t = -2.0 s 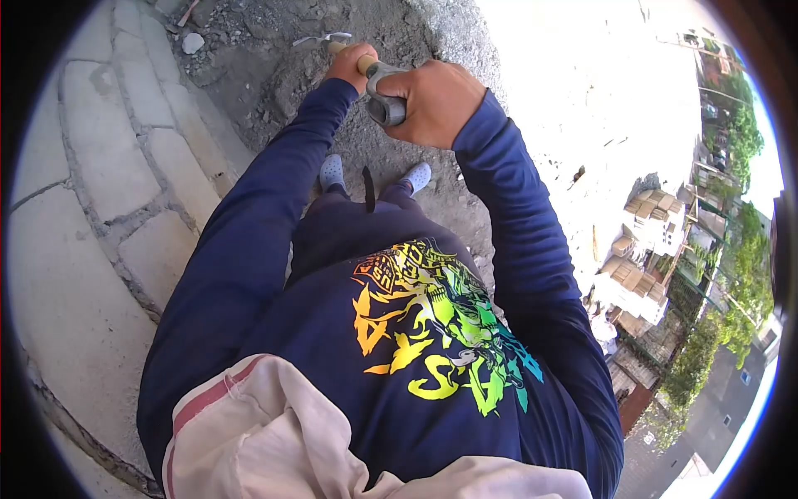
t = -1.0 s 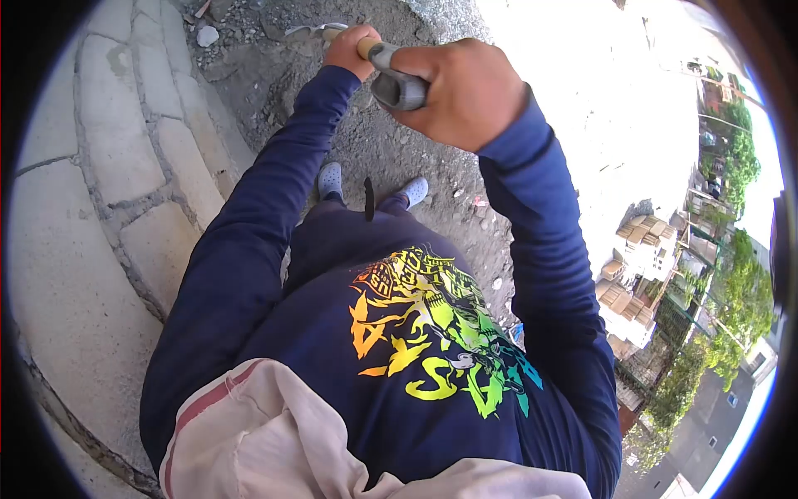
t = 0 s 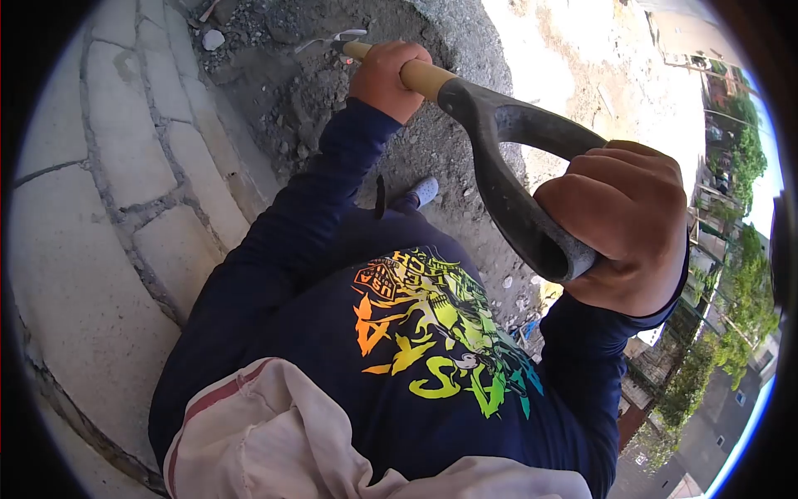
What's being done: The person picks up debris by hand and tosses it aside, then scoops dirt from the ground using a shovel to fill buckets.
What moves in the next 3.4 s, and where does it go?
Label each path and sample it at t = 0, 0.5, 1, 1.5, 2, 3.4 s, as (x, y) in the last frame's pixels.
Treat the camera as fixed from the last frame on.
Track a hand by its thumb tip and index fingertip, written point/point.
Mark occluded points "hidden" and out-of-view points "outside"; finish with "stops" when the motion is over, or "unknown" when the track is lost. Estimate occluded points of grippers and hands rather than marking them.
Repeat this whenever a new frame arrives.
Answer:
shovel with wooden shaft and black D-grip: (409, 71) (368, 108) (429, 80) (373, 81) (411, 98) outside
left hand: (418, 77)/(420, 68) (376, 108)/(374, 102) (434, 81)/(436, 72) (391, 93)/(391, 87) (422, 104)/(420, 101) (336, 154)/(326, 152)
right hand: (534, 225)/(557, 203) (417, 199)/(419, 177) (543, 219)/(566, 202) (413, 161)/(405, 144) (470, 181)/(473, 152) outside

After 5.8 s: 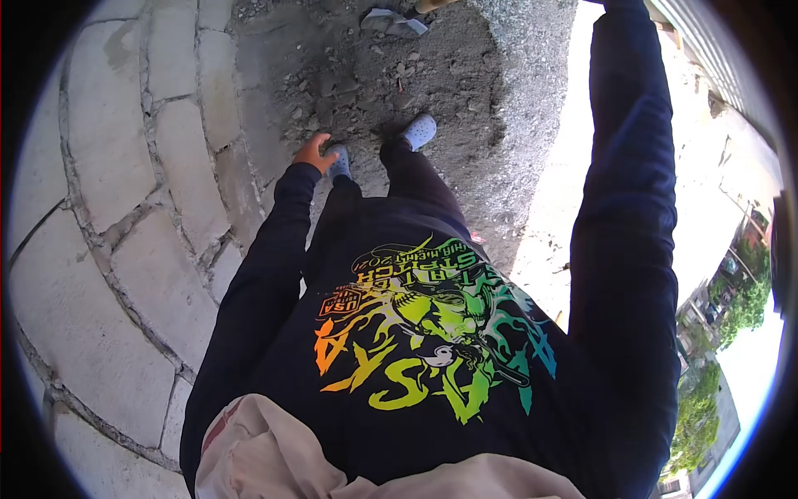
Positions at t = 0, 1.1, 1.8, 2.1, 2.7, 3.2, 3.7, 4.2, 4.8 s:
shovel with wooden shaft and black D-grip: hidden (428, 87) (447, 26) (452, 7) (445, 228) (517, 185) (471, 29) (482, 21) (476, 298)

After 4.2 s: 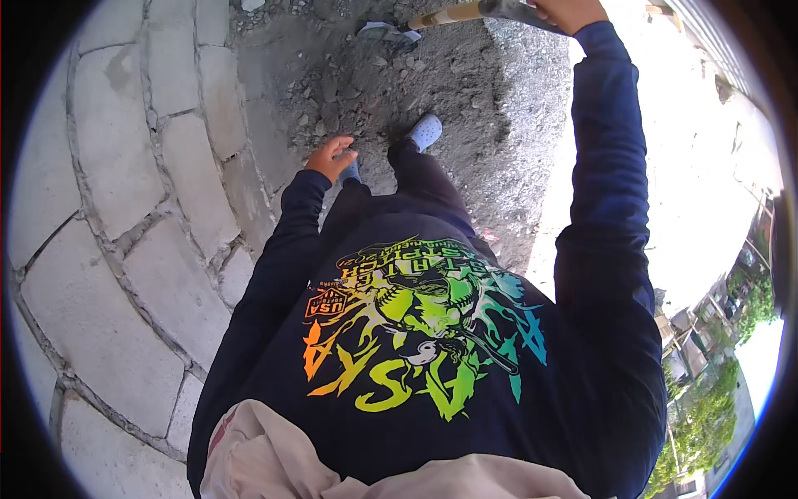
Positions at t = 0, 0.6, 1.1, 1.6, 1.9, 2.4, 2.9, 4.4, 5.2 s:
shovel with wooden shaft and black D-grip: (453, 14) (463, 294) (452, 323) (443, 372) stops
left hand: (351, 154)/(346, 141) (285, 197)/(282, 187) (323, 223)/(323, 212) (323, 272)/(318, 262) (363, 257)/(361, 248) (351, 257)/(348, 245) (343, 262)/(343, 250) (336, 275)/(335, 263) (338, 274)/(337, 262)
right hand: outside/(538, 5) (486, 427)/(508, 425) (466, 351)/(477, 350) (420, 385)/(430, 379) (415, 381)/(426, 370) (423, 379)/(434, 369) stops

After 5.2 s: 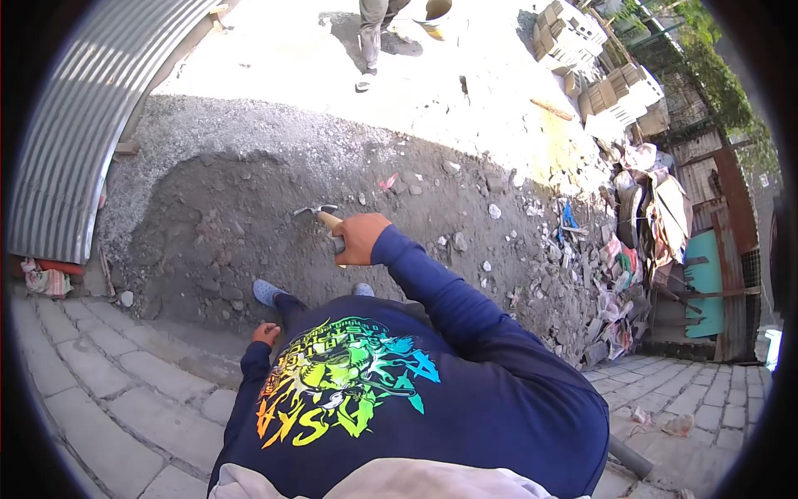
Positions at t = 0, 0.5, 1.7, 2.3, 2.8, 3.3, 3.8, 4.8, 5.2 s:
shovel with wooden shaft and black D-grip: (330, 222) (328, 220) (244, 209) (192, 209) (327, 237) (287, 238) (274, 247) (421, 244) (477, 186)
left hand: (280, 327)/(275, 323) (281, 333)/(277, 330) (258, 312)/(260, 317) (167, 255)/(190, 250) (291, 233)/(293, 239) (262, 233)/(262, 236) (247, 241)/(246, 244) (387, 197)/(384, 202) (460, 173)/(461, 182)
right hand: (342, 258)/(348, 243) (340, 255)/(341, 237) (263, 235)/(268, 221) (250, 141)/(267, 153) (444, 203)/(446, 212) (375, 213)/(374, 221) (363, 230)/(362, 238) (564, 315)/(559, 324) (642, 235)/(632, 254)

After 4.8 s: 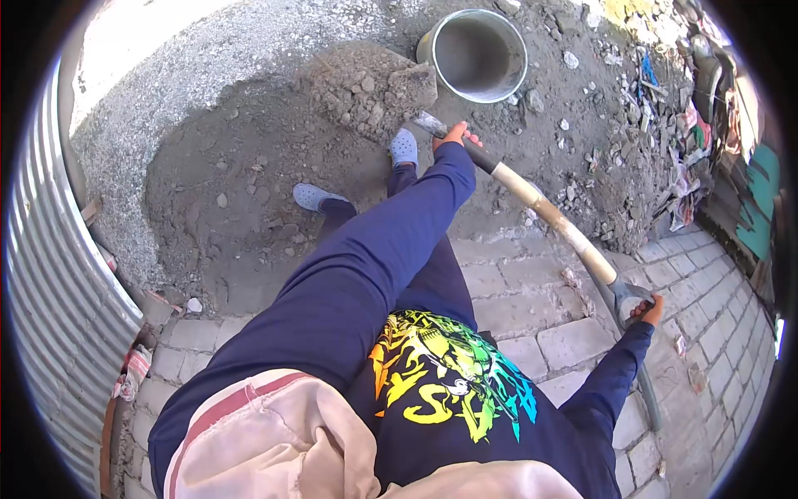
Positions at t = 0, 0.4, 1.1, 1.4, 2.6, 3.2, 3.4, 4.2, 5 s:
shovel with wooden shaft and black D-grip: (521, 190) (629, 184) (334, 175) (306, 254) (329, 215) (422, 215) (541, 210) (520, 259) (515, 264)
left hand: (462, 122)/(459, 128) (582, 98)/(581, 111) (235, 170)/(246, 177) (261, 266)/(267, 271) (298, 217)/(301, 219) (360, 199)/(361, 203) (493, 164)/(485, 169) (274, 241)/(276, 225) (276, 328)/(274, 317)
right hand: (656, 294)/(649, 300) (714, 418)/(702, 416) (560, 159)/(555, 170) (426, 160)/(428, 170) (428, 150)/(432, 160) (602, 199)/(603, 216) (678, 282)/(671, 298) (559, 300)/(581, 293) (601, 290)/(630, 280)

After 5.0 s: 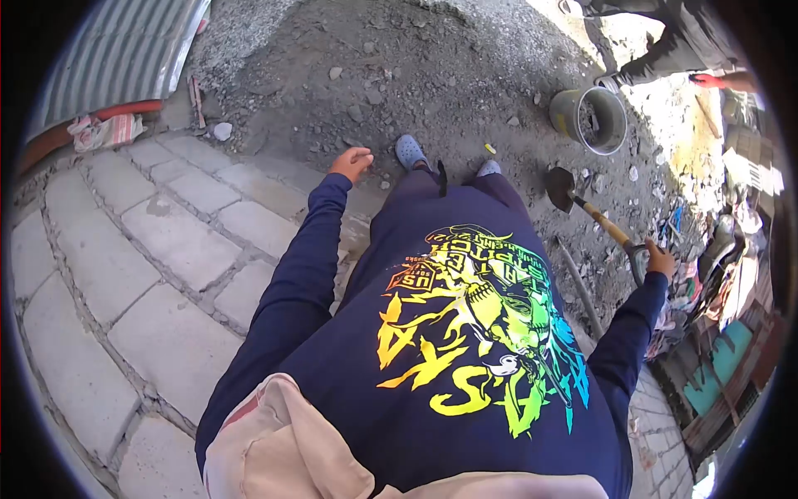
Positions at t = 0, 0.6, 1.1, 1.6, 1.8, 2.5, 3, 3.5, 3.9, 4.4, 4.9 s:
shovel with wooden shaft and black D-grip: (605, 223) (621, 203) (622, 204) (603, 168) (581, 127) (515, 87) (518, 88) (525, 120) (540, 131) (546, 115) (574, 122)
left hand: (369, 158)/(366, 154) (427, 234)/(422, 229) (420, 231)/(414, 227) (402, 211)/(398, 211) (371, 178)/(368, 178) (341, 136)/(341, 134) (321, 113)/(320, 112) (314, 118)/(316, 114) (350, 72)/(349, 70) (337, 112)/(337, 110) (358, 154)/(356, 152)
right hand: (666, 243)/(675, 256) (670, 193)/(672, 196) (664, 188)/(666, 192) (672, 159)/(675, 164) (670, 147)/(674, 150) (514, 131)/(527, 119) (506, 138)/(516, 130) (452, 132)/(467, 133) (476, 150)/(490, 146) (488, 136)/(507, 133) (520, 151)/(529, 135)

